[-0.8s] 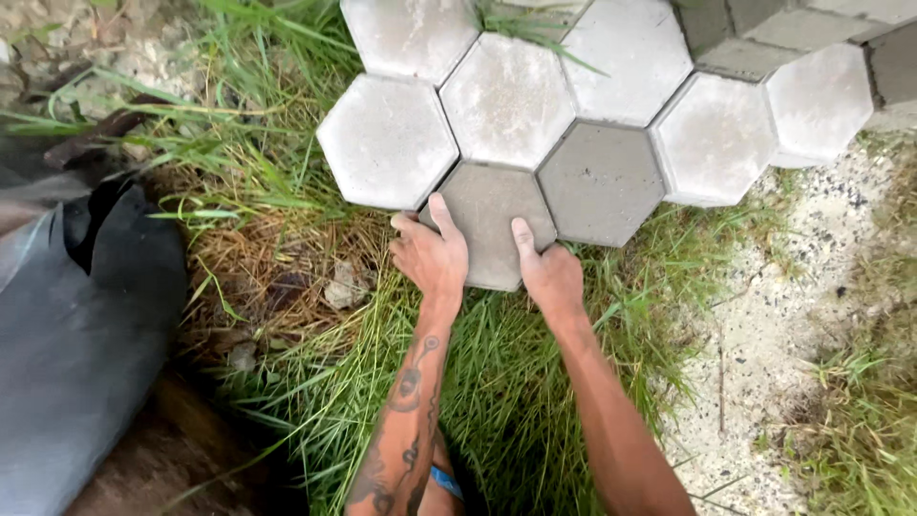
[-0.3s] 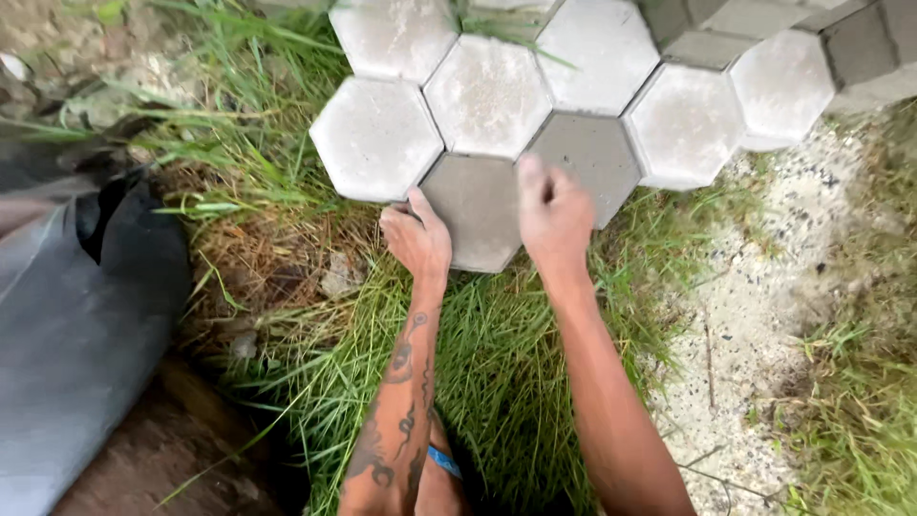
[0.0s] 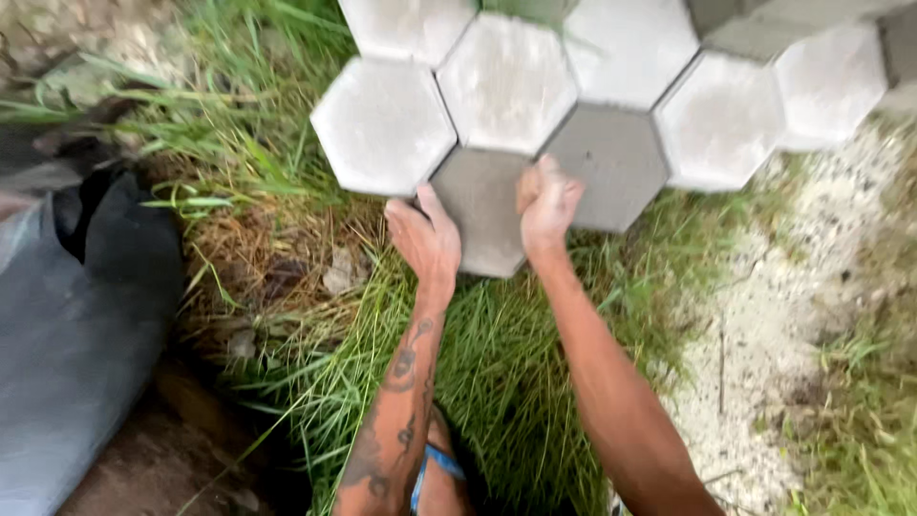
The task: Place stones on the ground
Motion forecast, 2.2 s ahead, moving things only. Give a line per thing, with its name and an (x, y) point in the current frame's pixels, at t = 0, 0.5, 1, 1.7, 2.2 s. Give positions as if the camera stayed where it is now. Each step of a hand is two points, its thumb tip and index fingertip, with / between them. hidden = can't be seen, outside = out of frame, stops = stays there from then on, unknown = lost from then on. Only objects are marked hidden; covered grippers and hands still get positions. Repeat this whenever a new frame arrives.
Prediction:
gray-brown hexagonal paving stone: (484, 209) (487, 215) (487, 215) (485, 222) (521, 245)
left hand: (422, 197)/(416, 217) (453, 257)/(415, 245) (462, 271)/(425, 264) (445, 258)/(444, 287) (462, 283)/(470, 285)
right hand: (546, 174)/(528, 220) (514, 240)/(500, 259) (534, 252)/(544, 256) (516, 220)/(537, 248) (571, 249)/(577, 255)

